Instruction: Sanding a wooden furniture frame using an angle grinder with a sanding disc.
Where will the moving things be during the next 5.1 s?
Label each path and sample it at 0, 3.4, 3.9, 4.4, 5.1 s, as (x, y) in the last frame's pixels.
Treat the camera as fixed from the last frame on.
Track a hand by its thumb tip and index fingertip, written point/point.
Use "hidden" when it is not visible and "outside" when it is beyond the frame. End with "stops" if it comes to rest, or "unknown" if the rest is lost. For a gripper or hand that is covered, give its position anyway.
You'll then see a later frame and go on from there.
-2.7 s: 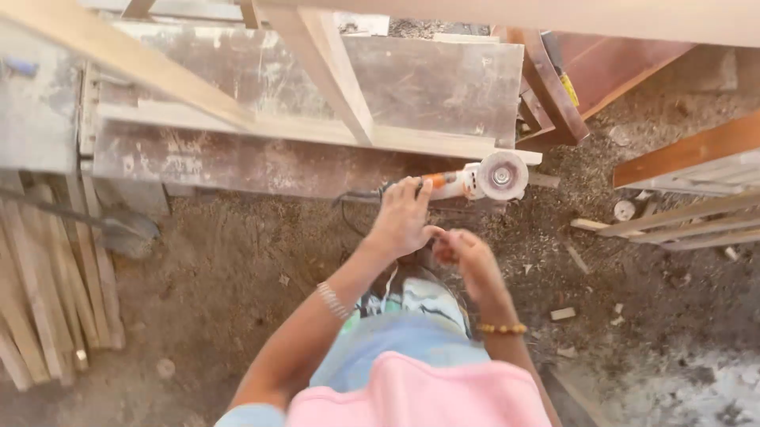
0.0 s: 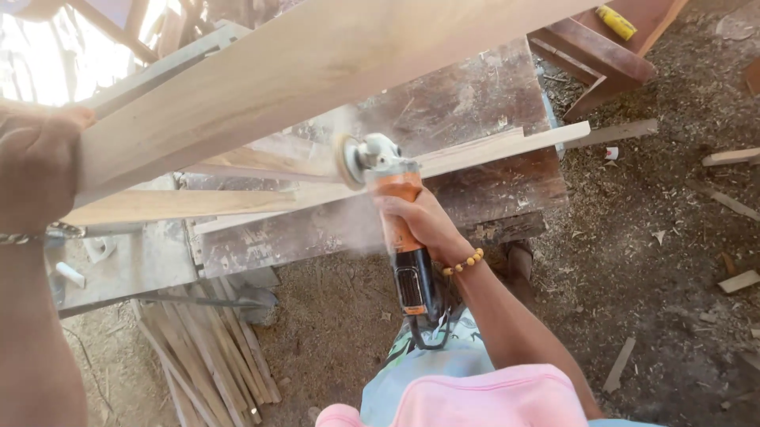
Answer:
orange and black angle grinder with sanding disc: (398, 213) (416, 208) (436, 200) (405, 208) (380, 219)
pale wooden furniture frame: (285, 101) hidden hidden (299, 116) (283, 138)
right hand: (380, 198)/(378, 193) (403, 195)/(401, 189) (423, 190)/(420, 189) (387, 211)/(384, 187) (360, 218)/(360, 203)

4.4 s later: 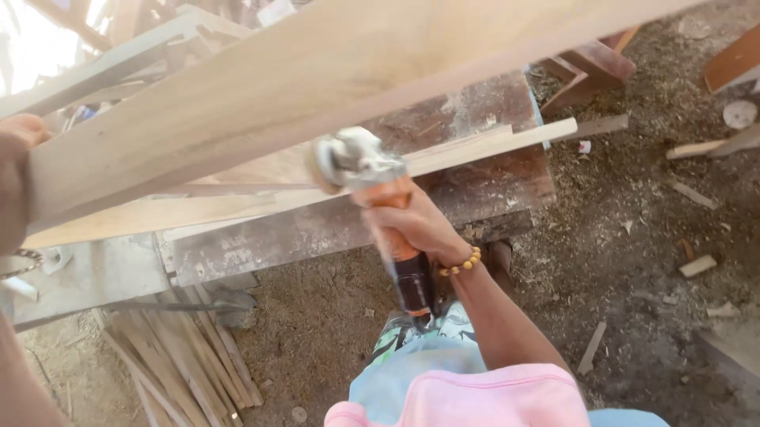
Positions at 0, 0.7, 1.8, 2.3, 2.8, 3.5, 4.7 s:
orange and black angle grinder with sanding disc: (388, 213) (362, 225) (315, 211) (260, 226) (288, 218) (247, 230) (178, 223)
pale wooden furniture frame: (267, 107) (226, 143) hidden hidden hidden (162, 100) (159, 74)
left hand: (25, 140)/(54, 155) (38, 135)/(39, 179) unknown
right hand: (370, 218)/(365, 191) (341, 225)/(341, 208) (298, 204)/(305, 203) (240, 222)/(251, 211) (268, 207)/(276, 201) (223, 230)/(231, 214) (135, 219)/(150, 199)

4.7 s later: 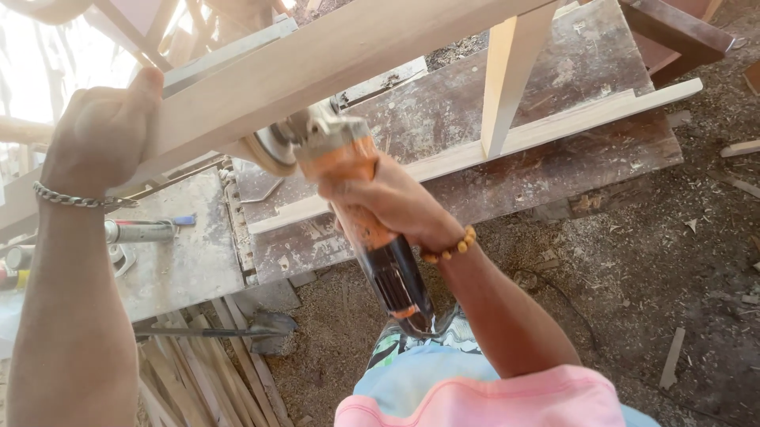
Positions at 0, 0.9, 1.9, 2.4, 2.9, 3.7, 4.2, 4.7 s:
orange and black angle grinder with sanding disc: (356, 202) (371, 212) (391, 213) (400, 220) (459, 234) (635, 419) (660, 384) (648, 425)
pale wooden furniture frame: (338, 65) (342, 69) (345, 89) (342, 92) (382, 73) (455, 89) (295, 36) (285, 172)
left hand: (145, 68)/(141, 139) (142, 77)/(139, 144) (125, 80)/(138, 120) (112, 73)/(128, 117) (223, 197)/(210, 208) outside outside (227, 102)/(208, 74)
right hand: (327, 192)/(323, 179) (350, 206)/(346, 193) (374, 205)/(371, 198) (384, 211)/(379, 203) (445, 238)/(440, 200) (619, 406)/(640, 405) (636, 370)/(656, 359) (623, 408)/(659, 404)

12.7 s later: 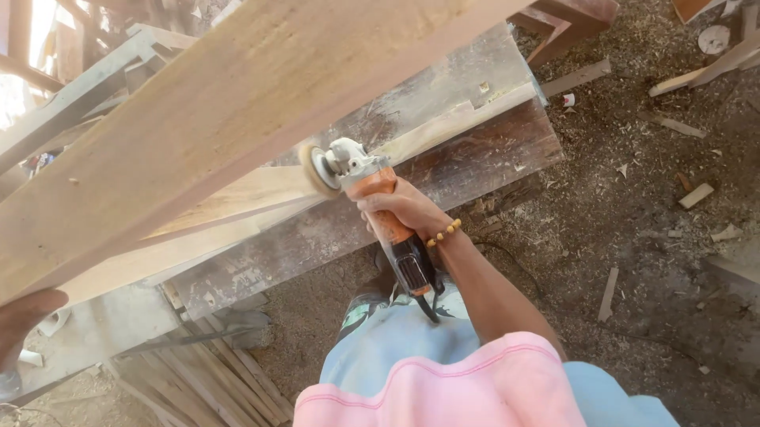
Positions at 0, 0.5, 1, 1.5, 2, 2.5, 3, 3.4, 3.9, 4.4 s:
orange and black angle grinder with sanding disc: (380, 211) (387, 214) (388, 218) (392, 229) (385, 218) (331, 221) (323, 249) (374, 236) (381, 214) (393, 210)
pale wooden furniture frame: hidden hidden (222, 127) (236, 132) (206, 121) (216, 120) (222, 110) (225, 116) (205, 110) (229, 160)
right hand: (364, 207)/(359, 198) (373, 208)/(368, 203) (369, 214)/(365, 205) (372, 222)/(365, 212) (363, 216)/(356, 202) (296, 216)/(292, 199) (286, 259)/(279, 225) (349, 236)/(340, 220) (350, 212)/(344, 202) (368, 198)/(367, 192)

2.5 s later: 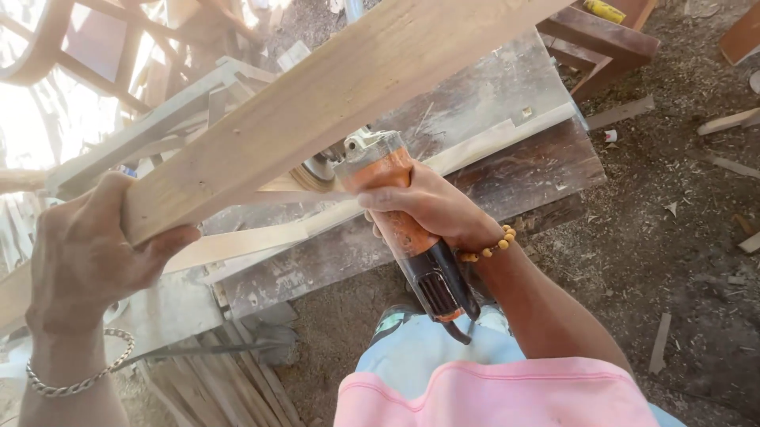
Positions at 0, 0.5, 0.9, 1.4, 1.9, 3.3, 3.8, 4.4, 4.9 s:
orange and black angle grinder with sanding disc: (392, 211) (389, 228) (423, 234) (429, 217) (436, 219) (423, 234) (470, 243) (451, 284) (451, 173)
pale wooden furniture frame: (303, 125) (307, 118) (309, 123) (297, 115) (313, 155) (313, 149) (295, 165) (222, 210) (204, 230)
left hand: (192, 231)/(140, 216) (193, 230)/(140, 216) (196, 235)/(143, 214) (189, 234)/(140, 205) (205, 253)/(155, 225) (210, 253)/(148, 225) (212, 260)/(149, 217) (111, 302)/(101, 247) (143, 298)/(110, 235)
right hand: (365, 202)/(359, 192) (360, 231)/(353, 206) (402, 231)/(392, 219) (403, 212)/(396, 205) (415, 206)/(413, 202) (403, 227)/(398, 217) (458, 244)/(452, 235) (415, 230)/(442, 210) (427, 229)/(444, 211)

